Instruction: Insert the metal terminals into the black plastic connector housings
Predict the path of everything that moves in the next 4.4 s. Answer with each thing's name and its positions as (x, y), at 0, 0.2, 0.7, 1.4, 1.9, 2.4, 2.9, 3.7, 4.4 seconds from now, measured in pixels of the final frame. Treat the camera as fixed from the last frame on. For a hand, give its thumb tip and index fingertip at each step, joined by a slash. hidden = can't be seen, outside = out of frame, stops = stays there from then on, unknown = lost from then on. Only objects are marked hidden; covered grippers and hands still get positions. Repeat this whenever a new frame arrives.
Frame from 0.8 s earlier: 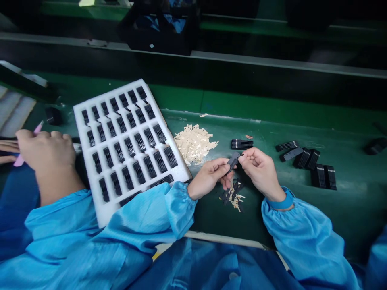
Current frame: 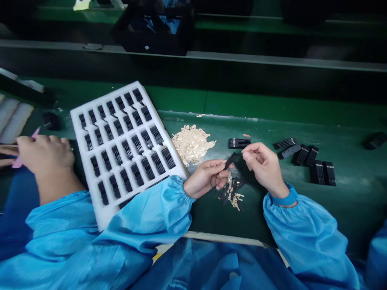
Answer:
flat black plastic housing: (230, 161) (233, 162) (233, 162) (233, 161) (233, 168) (234, 167) (233, 162) (246, 112) (246, 112)
flat black plastic housing: hidden hidden hidden hidden hidden hidden hidden (249, 147) (222, 151)
left hand: (228, 165)/(233, 168) (229, 165)/(233, 169) (231, 165)/(233, 171) (231, 165)/(232, 170) (232, 169)/(233, 175) (231, 168)/(236, 175) (228, 166)/(234, 168) (224, 159)/(233, 163) (218, 154)/(219, 154)
right hand: (243, 153)/(244, 155) (241, 155)/(243, 158) (241, 155)/(243, 159) (239, 153)/(242, 157) (238, 158)/(231, 164) (241, 158)/(229, 161) (237, 157)/(233, 156) (243, 149)/(244, 144) (232, 169)/(233, 167)

